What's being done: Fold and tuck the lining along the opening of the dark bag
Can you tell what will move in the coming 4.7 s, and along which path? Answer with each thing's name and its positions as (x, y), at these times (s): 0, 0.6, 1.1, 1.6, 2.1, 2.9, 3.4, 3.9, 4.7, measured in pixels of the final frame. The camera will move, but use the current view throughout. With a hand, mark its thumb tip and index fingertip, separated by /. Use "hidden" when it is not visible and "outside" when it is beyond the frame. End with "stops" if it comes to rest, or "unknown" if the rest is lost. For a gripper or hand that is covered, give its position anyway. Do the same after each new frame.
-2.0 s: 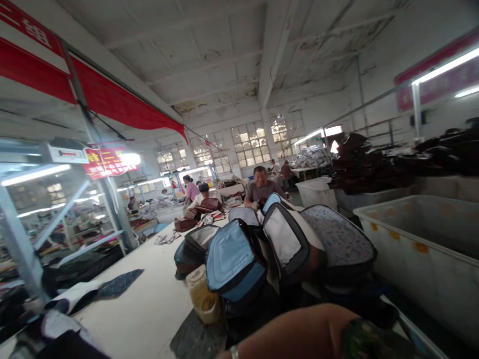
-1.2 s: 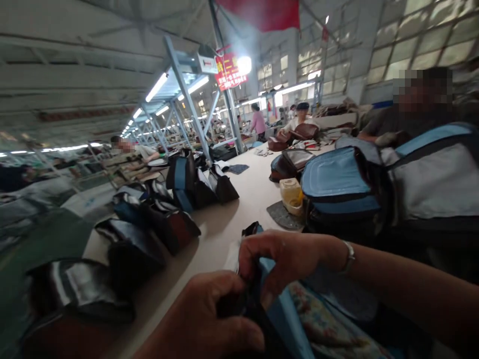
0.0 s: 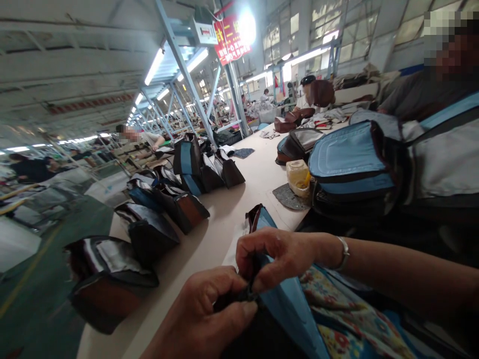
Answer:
dark bag with blue panel and white lining: (269, 304) (276, 302) (275, 301) (273, 302) (266, 308) (268, 311) (269, 305) (251, 274) (250, 279)
left hand: (251, 302)/(248, 320) (252, 288)/(251, 311) (248, 286)/(247, 310) (244, 290)/(243, 316) (240, 286)/(236, 318) (228, 294)/(241, 311) (245, 318)/(230, 331) (210, 214)/(216, 204) (251, 253)/(252, 244)
right hand: (257, 299)/(246, 277) (261, 286)/(251, 275) (259, 287)/(250, 275) (254, 296)/(247, 277) (265, 295)/(262, 300) (260, 285)/(275, 287) (270, 308)/(279, 291) (265, 270)/(270, 257) (278, 277)/(273, 254)

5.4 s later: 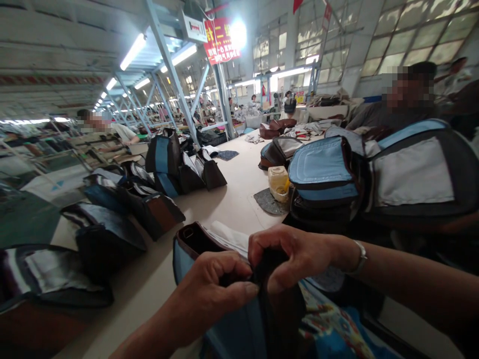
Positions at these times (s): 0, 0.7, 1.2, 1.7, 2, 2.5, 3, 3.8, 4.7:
dark bag with blue panel and white lining: (243, 311) (251, 316) (257, 315) (259, 311) (250, 312) (254, 329) (272, 320) (225, 333) (251, 310)
left hand: (256, 289)/(248, 294) (267, 289)/(247, 298) (255, 287)/(252, 302) (248, 278)/(248, 301) (247, 279)/(235, 302) (267, 291)/(241, 314) (262, 287)/(260, 306) (210, 290)/(215, 292) (235, 282)/(229, 293)
right hand: (271, 302)/(257, 272) (267, 291)/(260, 282) (267, 295)/(261, 276) (264, 286)/(262, 284) (271, 286)/(267, 295) (283, 303)/(271, 300) (280, 292)/(286, 292) (247, 344)/(239, 274) (248, 287)/(248, 270)

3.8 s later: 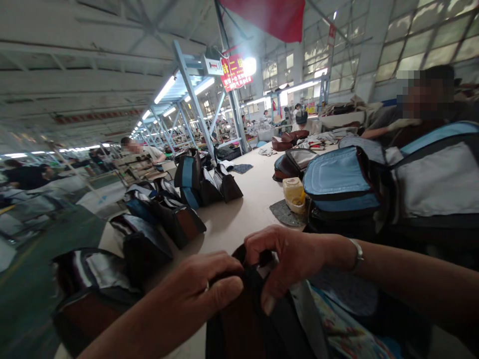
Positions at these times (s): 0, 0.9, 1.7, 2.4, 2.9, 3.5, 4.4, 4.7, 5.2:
dark bag with blue panel and white lining: (254, 319) (275, 305) (278, 299) (276, 300) (279, 304) (282, 311) stops
left hand: (241, 281)/(243, 287) (260, 279)/(255, 290) (261, 271)/(253, 284) (258, 265)/(252, 282) (258, 269)/(256, 290) (266, 279)/(251, 303) (266, 271)/(254, 297) (266, 272)/(261, 296) (267, 272)/(255, 296)
right hand: (273, 328)/(262, 273) (271, 284)/(270, 271) (271, 267)/(264, 261) (268, 261)/(262, 261) (273, 268)/(262, 271) (277, 260)/(265, 262) (270, 255)/(269, 256) (278, 272)/(274, 274) (273, 274)/(274, 278)

